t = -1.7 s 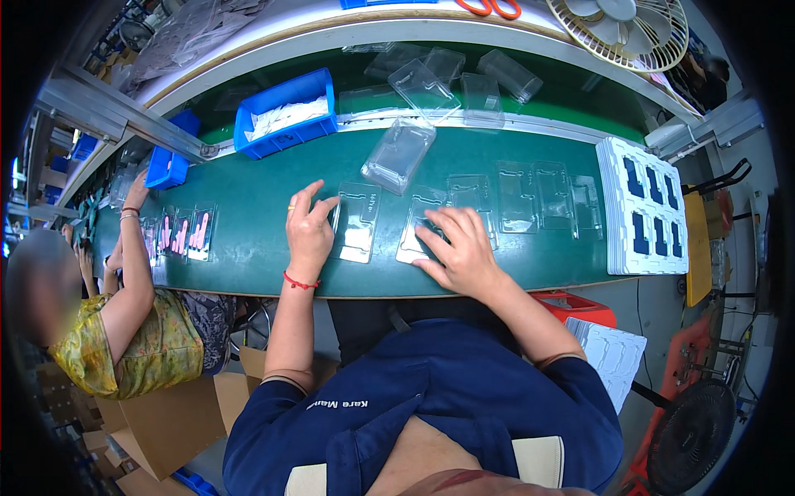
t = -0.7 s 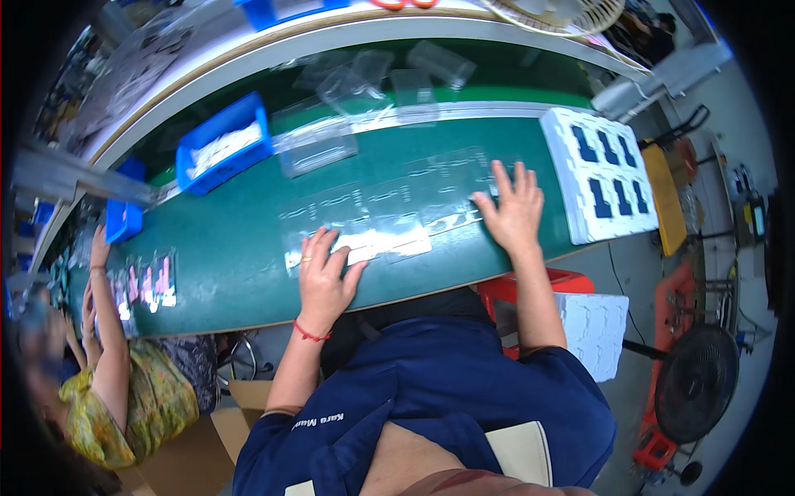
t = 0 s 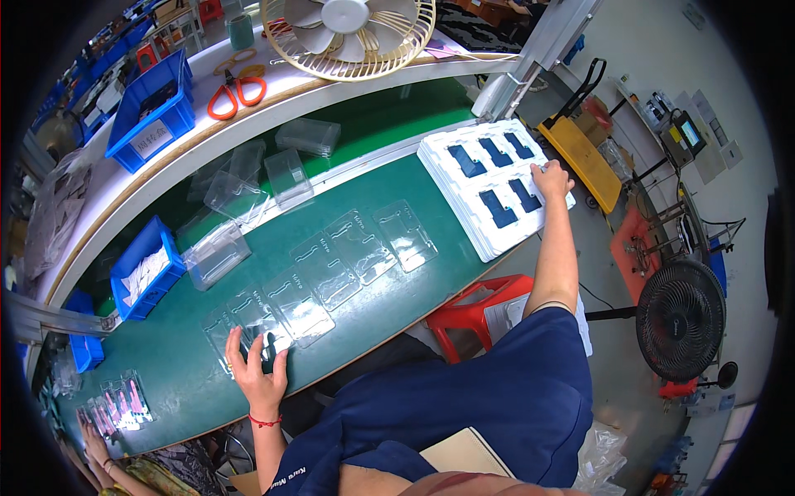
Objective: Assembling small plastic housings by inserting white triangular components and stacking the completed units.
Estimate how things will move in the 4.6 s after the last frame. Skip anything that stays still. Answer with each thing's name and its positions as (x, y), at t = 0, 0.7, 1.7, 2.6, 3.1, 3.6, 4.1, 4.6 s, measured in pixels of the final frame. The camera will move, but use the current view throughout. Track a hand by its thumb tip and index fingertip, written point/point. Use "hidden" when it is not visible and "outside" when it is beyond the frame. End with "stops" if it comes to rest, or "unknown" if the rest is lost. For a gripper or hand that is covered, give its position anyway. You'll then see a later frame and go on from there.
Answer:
dark blue L-shaped piece: (548, 181) hidden hidden hidden hidden hidden hidden (457, 156)
left hand: (279, 353)/(260, 339) (269, 349)/(261, 344) (270, 347)/(266, 344) (257, 352)/(252, 348) (257, 348)/(254, 345) (260, 348)/(256, 345) (261, 348)/(256, 345) (277, 347)/(273, 342)
right hand: (534, 167)/(546, 167) (500, 170)/(526, 178) (469, 185)/(502, 189) (496, 138)/(520, 137) (484, 136)/(506, 130) (472, 148)/(493, 136) (447, 148)/(465, 135) (441, 129)/(448, 120)

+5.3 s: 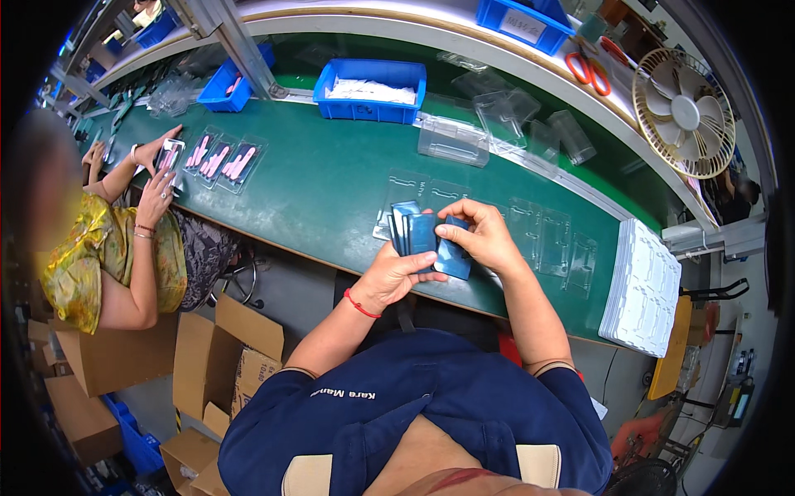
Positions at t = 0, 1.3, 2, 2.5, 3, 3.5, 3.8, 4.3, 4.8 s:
dark blue L-shaped piece: (453, 248) (337, 199) stops
dark blue L-shaped piece: (422, 233) (437, 224) (386, 181) stops
dark blue L-shaped piece: hidden (417, 238) hidden hidden hidden (427, 196) stops
dark blue L-shaped piece: hidden hidden (479, 251) (473, 235) (466, 221) stops
dark blue L-shaped piece: hidden hidden (451, 240) (497, 239) (545, 251) (503, 242) stops
dark blue L-shaped piece: hidden hidden (440, 239) (473, 232) (490, 234) (580, 271) (563, 250) (533, 246) (533, 246)
left hand: (432, 254)/(432, 219) (416, 260)/(415, 227) (467, 263)/(471, 237) (494, 254)/(490, 218) (503, 254)/(484, 200) (484, 293)/(490, 235) (465, 262)/(472, 212) (390, 106)/(387, 89) (392, 98)/(396, 91)
right hand: (438, 231)/(440, 216) (442, 223)/(452, 197) (479, 243)/(491, 216) (508, 226)/(526, 207) (542, 231)/(559, 221) (585, 267)/(595, 259) (545, 255)/(569, 236) (513, 257)/(541, 229) (513, 255)/(541, 229)

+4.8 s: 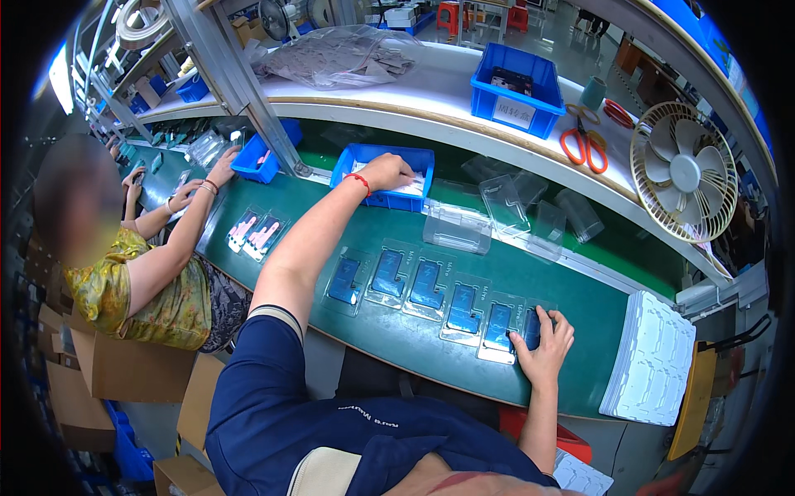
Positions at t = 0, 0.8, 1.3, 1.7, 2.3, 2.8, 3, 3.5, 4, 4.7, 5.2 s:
white triangular pick: hidden (393, 259) (354, 278) (350, 280) (343, 283) stops
white triangular pick: hidden hidden (315, 283) (351, 290) (375, 287) (395, 284) stops
white triangular pick: hidden hidden hidden hidden (393, 284) (429, 289) stops
white triangular pick: hidden hidden hidden hidden (375, 292) (434, 312) (462, 322) (469, 316) (469, 318) (271, 249) (271, 249)
white triangular pick: hidden hidden hidden hidden hidden hidden hidden hidden hidden (485, 296) (273, 241)
white triangular pick: hidden hidden hidden hidden hidden hidden hidden hidden hidden (508, 299) (543, 332)
left hand: (407, 182)/(411, 174) (383, 255)/(385, 248) (311, 276)/(316, 275) (347, 281)/(345, 277) (387, 290)/(388, 282) (436, 309)/(439, 278) (413, 212)/(410, 201) (407, 192)/(410, 175) (408, 181)/(402, 169) (496, 301)/(497, 294) (476, 323)/(475, 279)
right hand: (514, 337)/(542, 310) (396, 267)/(410, 264) (355, 274)/(360, 272) (361, 284)/(365, 278) (399, 283)/(401, 278) (442, 302)/(445, 302) (466, 308)/(471, 307) (454, 316)/(466, 298) (450, 316)/(457, 304) (516, 297)/(516, 293) (506, 362)/(532, 316)

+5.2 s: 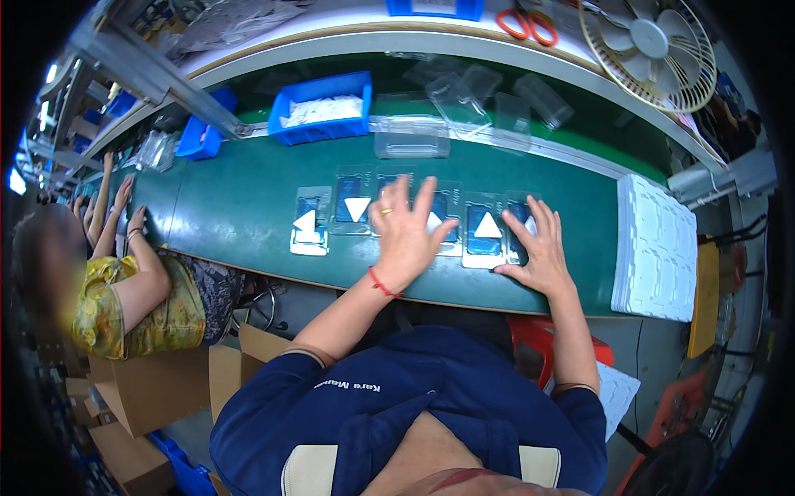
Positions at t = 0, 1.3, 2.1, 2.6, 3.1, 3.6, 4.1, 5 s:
clear plastic blister tray: (520, 229) (259, 197) stops
stack of clear plastic trays: hidden (411, 134) (406, 137) (421, 160) (478, 187) (482, 198) (480, 207) (497, 217)
dark blue L-shaped piece: (518, 227) (258, 195) stops
white triangular pick: (529, 226) (260, 201) stops
white molded tray: (658, 248) (659, 255) (591, 409) (590, 401) (599, 403) stops
left hand: (454, 231)/(440, 183) (425, 178)/(434, 142) (415, 160)/(407, 128) (418, 184)/(409, 145) (468, 180)/(489, 178) (471, 192)/(461, 193) (469, 194)/(467, 200) (486, 216)/(486, 217)
right hand: (498, 267)/(513, 211) (623, 219)/(638, 213) (562, 388)/(586, 386) (556, 380)/(576, 382) (464, 205)/(500, 166) (474, 216)/(506, 174) (521, 227)/(556, 201) (484, 234)/(517, 200)

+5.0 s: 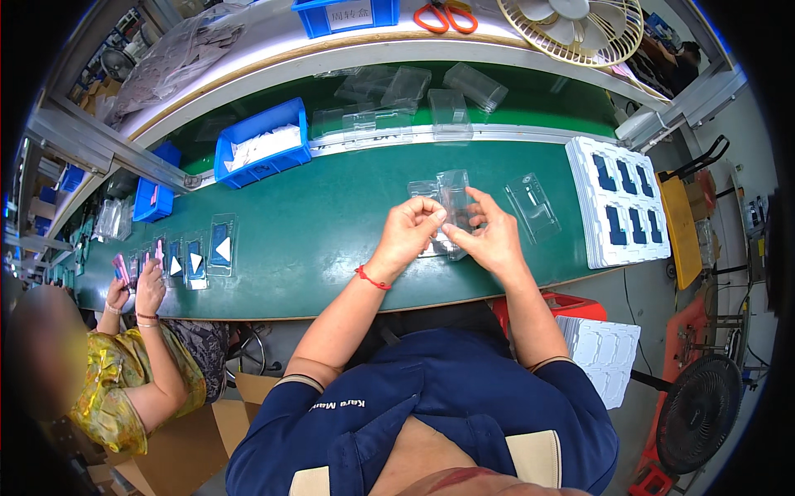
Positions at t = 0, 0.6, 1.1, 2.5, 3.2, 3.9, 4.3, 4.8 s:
stack of clear plastic trays: (455, 211) (355, 231) (417, 216) hidden hidden hidden hidden hidden
clear plastic blister tray: hidden (474, 205) (485, 210) (507, 191) (514, 203) stops
clear plastic blister tray: hidden hidden hidden (313, 227) (340, 222) stops
dark blue L-shaped piece: (655, 224) (655, 224) (655, 224) (655, 224) (652, 222) (632, 208) hidden hidden
left hand: (443, 212)/(443, 213) (334, 227)/(335, 233) (403, 218)/(404, 220) (356, 232)/(342, 220) (379, 245)/(364, 221) (371, 243)/(367, 230) (373, 247)/(370, 235) (373, 275)/(371, 265)
right hand: (446, 230)/(471, 189) (460, 224)/(488, 190) (409, 235)/(426, 190) (477, 199)/(496, 193) (646, 212)/(657, 225) (615, 203)/(638, 215) (591, 201)/(618, 214) (630, 166)/(649, 175)

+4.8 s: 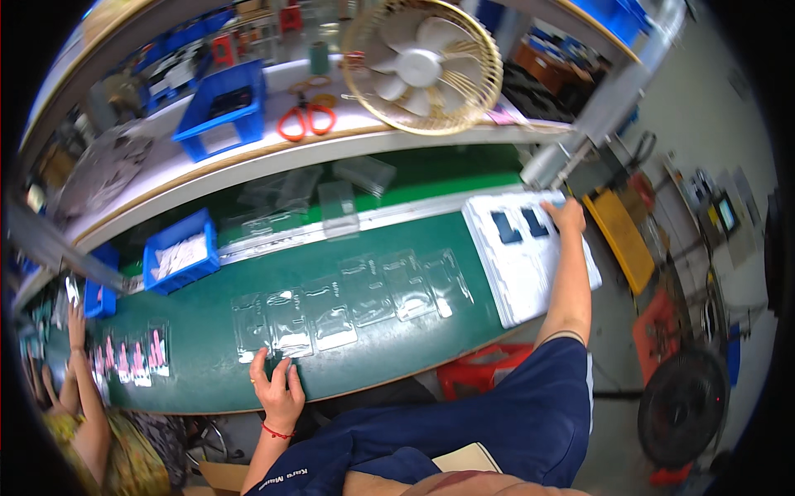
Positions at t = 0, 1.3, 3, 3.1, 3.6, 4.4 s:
dark blue L-shaped piece: hidden (507, 223) (261, 320) (255, 326) (242, 332) (242, 332)
dark blue L-shaped piece: hidden hidden (253, 375) (253, 373) (299, 315) (281, 314)
dark blue L-shaped piece: hidden hidden hidden hidden (253, 364) (314, 318)
bunch of dark blue L-shaped pieces: (534, 222) (509, 226) (236, 382) (235, 381) (248, 366) (282, 347)
left hand: (289, 370)/(285, 362) (293, 369)/(288, 364) (267, 383)/(262, 356) (263, 382)/(258, 357) (275, 370)/(272, 346) (304, 353)/(298, 327)
right hand: (542, 205)/(565, 207) (496, 210)/(516, 204) (264, 312)/(262, 295) (256, 317)/(258, 299) (294, 304)/(293, 293) (319, 305)/(323, 286)

